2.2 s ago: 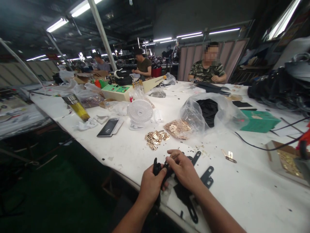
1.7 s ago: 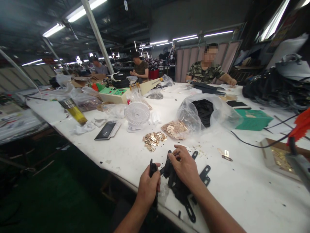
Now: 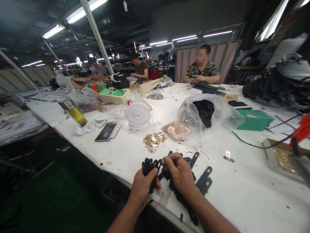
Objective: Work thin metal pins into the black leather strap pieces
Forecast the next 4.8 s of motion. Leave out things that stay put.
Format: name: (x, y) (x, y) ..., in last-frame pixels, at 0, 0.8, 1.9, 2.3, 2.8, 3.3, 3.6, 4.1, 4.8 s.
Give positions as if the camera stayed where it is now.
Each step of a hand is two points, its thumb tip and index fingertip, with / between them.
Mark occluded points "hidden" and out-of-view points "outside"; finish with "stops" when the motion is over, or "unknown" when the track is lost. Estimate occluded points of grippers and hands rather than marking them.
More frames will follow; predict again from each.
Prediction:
thin metal pin tool: (169, 160) (169, 161) (165, 166) (163, 170) (169, 163) (173, 159) (172, 160) stops
left hand: (158, 167)/(159, 175) (159, 170)/(161, 172) (156, 169)/(157, 167) (158, 168)/(159, 170) (161, 168)/(160, 168) (162, 167)/(162, 169) (156, 167)/(159, 169) stops
right hand: (167, 158)/(166, 161) (164, 161)/(163, 165) (162, 166)/(161, 170) (161, 171)/(158, 173) (164, 162)/(165, 167) (169, 156)/(169, 162) (166, 159)/(167, 163) stops

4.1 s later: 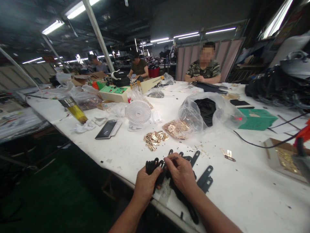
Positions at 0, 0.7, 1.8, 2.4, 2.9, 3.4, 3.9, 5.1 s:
right hand: (167, 159)/(166, 163) (168, 158)/(167, 163) (163, 162)/(164, 167) (168, 157)/(168, 163) (169, 157)/(168, 163) (163, 164)/(160, 167) stops

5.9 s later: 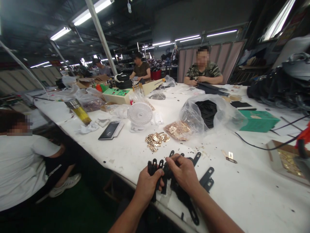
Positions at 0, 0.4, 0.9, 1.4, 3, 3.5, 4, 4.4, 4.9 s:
bunch of black leather straps: (156, 174) (157, 174) (156, 175) (156, 179) (149, 183) (151, 182) (151, 180) (158, 173) (158, 173)
thin metal pin tool: (173, 160) (170, 163) (168, 165) (166, 166) hidden hidden (167, 170) (174, 158) (168, 158)
left hand: (163, 168)/(162, 173) (163, 169)/(161, 172) (163, 169)/(162, 171) (163, 171)/(163, 176) (158, 176)/(160, 179) (159, 180)/(157, 174) (156, 173)/(154, 174) (164, 168)/(161, 166) (161, 165)/(163, 170)
right hand: (168, 158)/(169, 166) (166, 161)/(166, 167) (163, 166)/(161, 169) (162, 170)/(161, 172) unknown

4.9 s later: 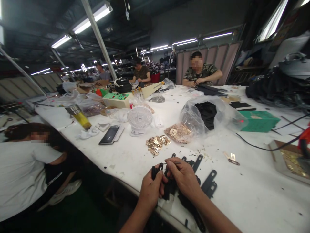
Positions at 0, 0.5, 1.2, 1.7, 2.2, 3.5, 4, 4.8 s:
bunch of black leather straps: (160, 177) (161, 178) (162, 183) (162, 183) (167, 185) (161, 180) stops
thin metal pin tool: (170, 162) (169, 165) (172, 169) (177, 168) (182, 167) (171, 166) (169, 167) (172, 166)
left hand: (163, 170)/(165, 175) (163, 169)/(164, 168) (162, 176)/(163, 177) (164, 183)/(165, 182) (165, 178)/(166, 183) (164, 173)/(165, 173) stops
right hand: (169, 162)/(165, 163) (168, 165)/(162, 167) (168, 176)/(166, 171) unknown

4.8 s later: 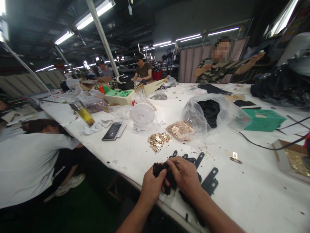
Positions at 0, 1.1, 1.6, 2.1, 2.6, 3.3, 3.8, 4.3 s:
thin metal pin tool: (174, 162) (173, 161) (170, 165) (180, 158) (171, 165) (176, 159) (173, 162) (171, 163)

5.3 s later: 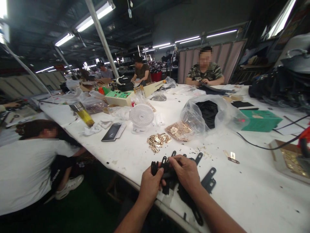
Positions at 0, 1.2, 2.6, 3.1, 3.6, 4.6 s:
bunch of black leather straps: (162, 173) (162, 175) (159, 181) (157, 181) (162, 180) (165, 182)
thin metal pin tool: (176, 160) (169, 164) (168, 172) (170, 171) hidden (167, 167)
left hand: (164, 167)/(163, 165) (164, 168)/(165, 170) (162, 170)/(159, 173) (160, 174)/(157, 174) (162, 172)/(160, 174) (164, 171)/(165, 174)
right hand: (170, 158)/(169, 162) (166, 165)/(162, 166) (164, 176)/(161, 173) (169, 178)/(167, 173) unknown

